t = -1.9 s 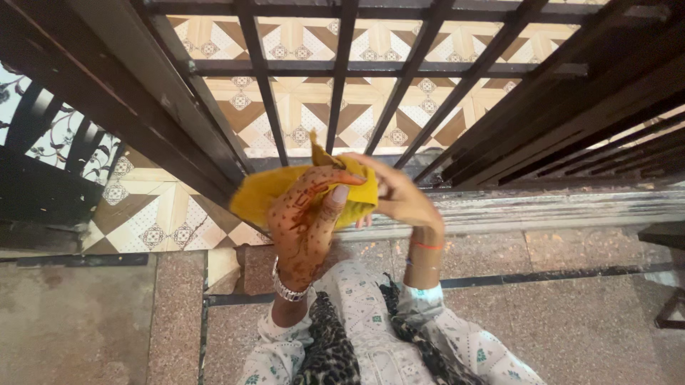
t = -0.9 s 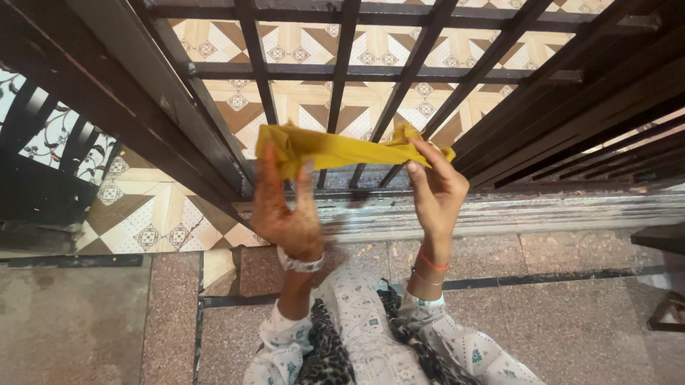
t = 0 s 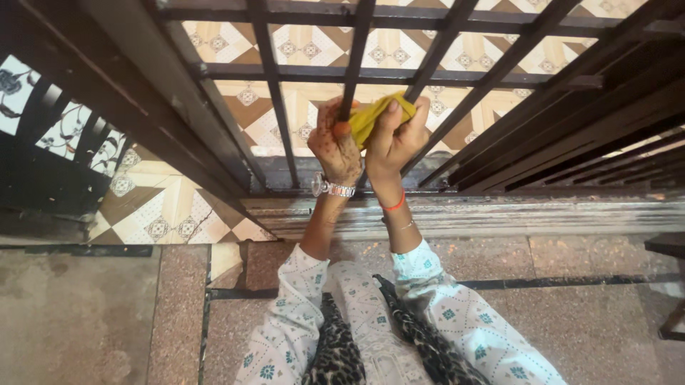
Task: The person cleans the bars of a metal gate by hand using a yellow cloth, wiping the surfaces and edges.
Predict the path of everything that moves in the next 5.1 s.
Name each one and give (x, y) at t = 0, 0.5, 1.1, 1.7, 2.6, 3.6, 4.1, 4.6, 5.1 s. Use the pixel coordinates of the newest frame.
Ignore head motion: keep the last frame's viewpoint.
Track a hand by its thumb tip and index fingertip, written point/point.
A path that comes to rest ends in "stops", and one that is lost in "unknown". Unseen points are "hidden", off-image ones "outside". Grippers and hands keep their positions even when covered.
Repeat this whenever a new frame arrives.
yellow cloth: (375, 115) (338, 175) (380, 106) (344, 171) (353, 179) (343, 132) (333, 179) (314, 180) (330, 183)
left hand: (345, 124)/(345, 101) (322, 181)/(314, 166) (348, 103)/(304, 74) (326, 169)/(316, 159) (330, 172)/(329, 165) (318, 129)/(313, 121) (312, 189)/(307, 176) (320, 194)/(315, 172) (327, 200)/(311, 178)
right hand: (396, 102)/(392, 108) (352, 165)/(354, 160) (403, 99)/(440, 90) (351, 166)/(357, 157) (365, 172)/(368, 160) (357, 136)/(363, 117) (349, 182)/(347, 172) (334, 196)/(333, 180) (346, 212)/(343, 201)

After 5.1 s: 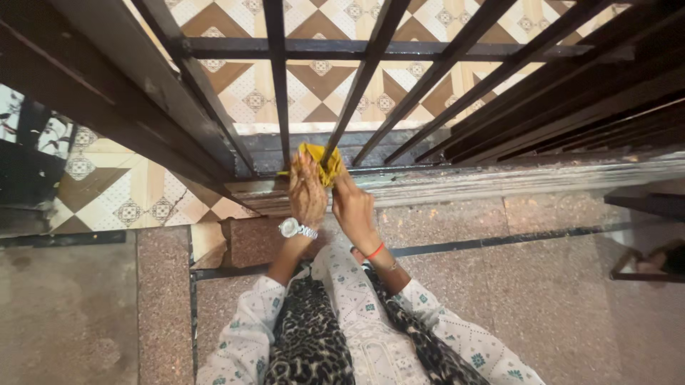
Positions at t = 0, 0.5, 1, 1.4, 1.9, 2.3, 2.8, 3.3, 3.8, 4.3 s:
yellow cloth: (320, 160) (361, 187) (307, 171) (264, 163) (393, 153) (283, 153) (321, 184) (321, 179) (279, 139) (286, 139)
left hand: (317, 177)/(299, 156) (344, 189)/(325, 171) (311, 196)/(305, 187) (259, 199)/(252, 192) (308, 262)/(307, 256) (294, 241)/(283, 234) (330, 197)/(309, 180) (288, 190)/(287, 180) (273, 171)/(263, 156) (282, 165)/(271, 145)
right hand: (339, 190)/(335, 180) (381, 198)/(378, 188) (315, 192)/(313, 171) (276, 179)/(270, 166) (381, 179)/(390, 164) (278, 198)/(268, 170) (340, 189)/(340, 180) (354, 183)/(350, 176) (288, 179)/(279, 166) (300, 187)/(284, 158)

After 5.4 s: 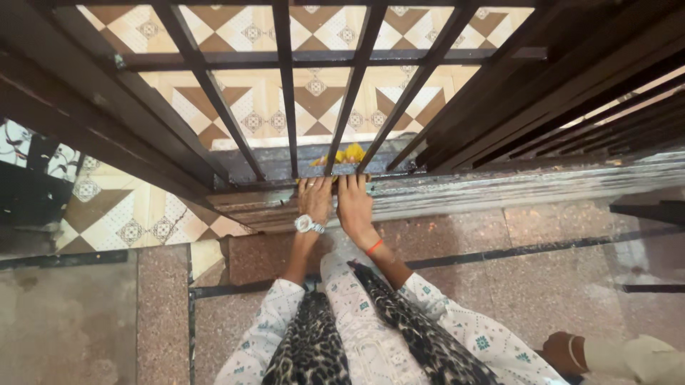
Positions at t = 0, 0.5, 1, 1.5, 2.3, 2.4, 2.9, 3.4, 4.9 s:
yellow cloth: (342, 157) (329, 168) (329, 113) (323, 150) (320, 167) (319, 167) (339, 111) (322, 162) (364, 160)
left hand: (328, 195)/(330, 182) (298, 177)/(299, 164) (296, 132)/(280, 108) (302, 154)/(289, 147) (303, 172)/(291, 165) (302, 171)/(290, 163) (303, 124)/(289, 114) (300, 170)/(291, 159) (330, 167)/(323, 159)
right hand: (346, 195)/(344, 170) (355, 187)/(349, 174) (334, 128)/(338, 118) (332, 159)/(331, 152) (330, 178)/(327, 169) (330, 179)/(327, 170) (347, 129)/(349, 117) (327, 173)/(327, 167) (378, 175)/(378, 167)

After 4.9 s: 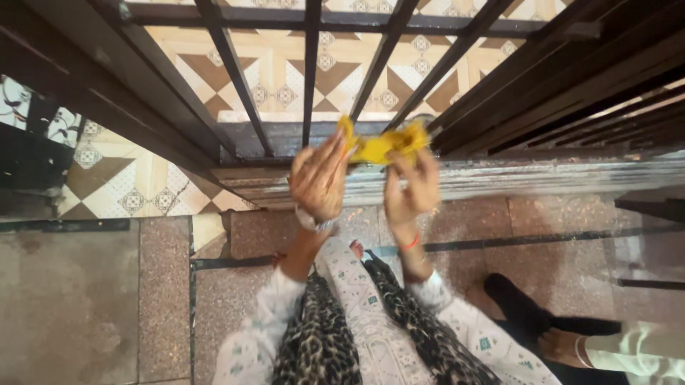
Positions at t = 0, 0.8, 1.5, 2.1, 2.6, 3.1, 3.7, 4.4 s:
yellow cloth: (382, 144) (351, 151) (422, 107) (365, 165) (337, 180) (333, 171) (316, 172) (293, 157)
left hand: (346, 150)/(340, 141) (332, 156)/(335, 143) (377, 124)/(366, 107) (341, 173)/(337, 158) (323, 196)/(314, 179) (320, 194)/(309, 172) (310, 192)/(300, 173) (288, 183)/(280, 165)
right hand: (395, 161)/(397, 153) (355, 163)/(354, 154) (421, 135)/(429, 119) (380, 182)/(380, 168) (348, 198)/(343, 185) (333, 211)/(329, 186) (320, 210)/(312, 185) (301, 209)/(292, 175)

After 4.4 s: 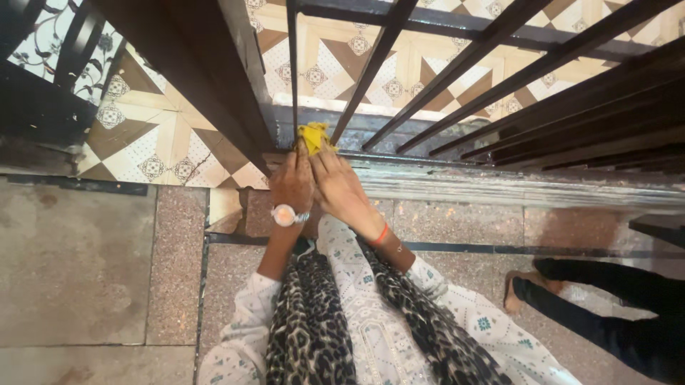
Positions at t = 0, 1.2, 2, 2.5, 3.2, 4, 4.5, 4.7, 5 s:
yellow cloth: (312, 136) (380, 136) (427, 148) (449, 153) (402, 175) (388, 156) (331, 169) (333, 172) (331, 156)
left hand: (305, 161)/(298, 142) (365, 169)/(368, 142) (397, 186)/(407, 153) (417, 199)/(426, 164) (382, 188)/(385, 172) (383, 168)/(369, 140) (292, 164)/(283, 161) (283, 165)/(263, 158) (282, 148)/(266, 145)
right hand: (316, 190)/(311, 154) (375, 178)/(377, 145) (408, 196)/(418, 155) (446, 201)/(447, 167) (413, 193)/(416, 183) (384, 176)/(410, 150) (377, 183)/(380, 171) (391, 173)/(390, 177) (392, 158)/(390, 157)

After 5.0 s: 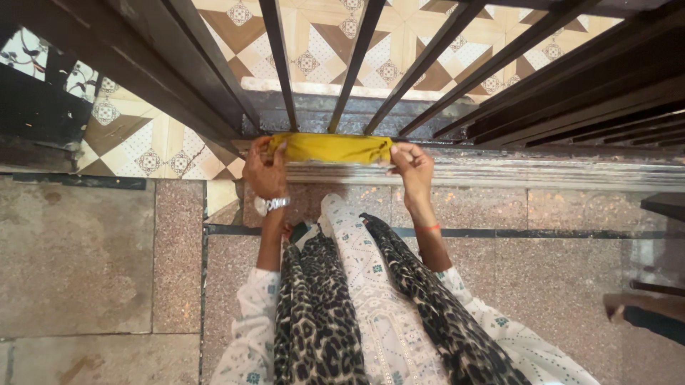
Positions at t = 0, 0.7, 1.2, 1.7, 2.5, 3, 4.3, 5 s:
yellow cloth: (332, 149) (324, 127) (319, 120) (328, 122) (389, 125) (410, 135) (323, 117) (320, 115)
left hand: (283, 142)/(266, 139) (343, 155)/(314, 129) (309, 145)/(285, 124) (312, 152)/(302, 129) (381, 164)/(365, 132) (410, 174)/(398, 137) (301, 127)/(276, 103) (307, 126)/(282, 103)
right hand: (394, 149)/(391, 148) (381, 156)/(388, 130) (308, 169)/(310, 139) (340, 137)/(344, 124) (382, 157)/(405, 118) (399, 161)/(428, 117) (338, 165)/(332, 112) (345, 155)/(326, 119)

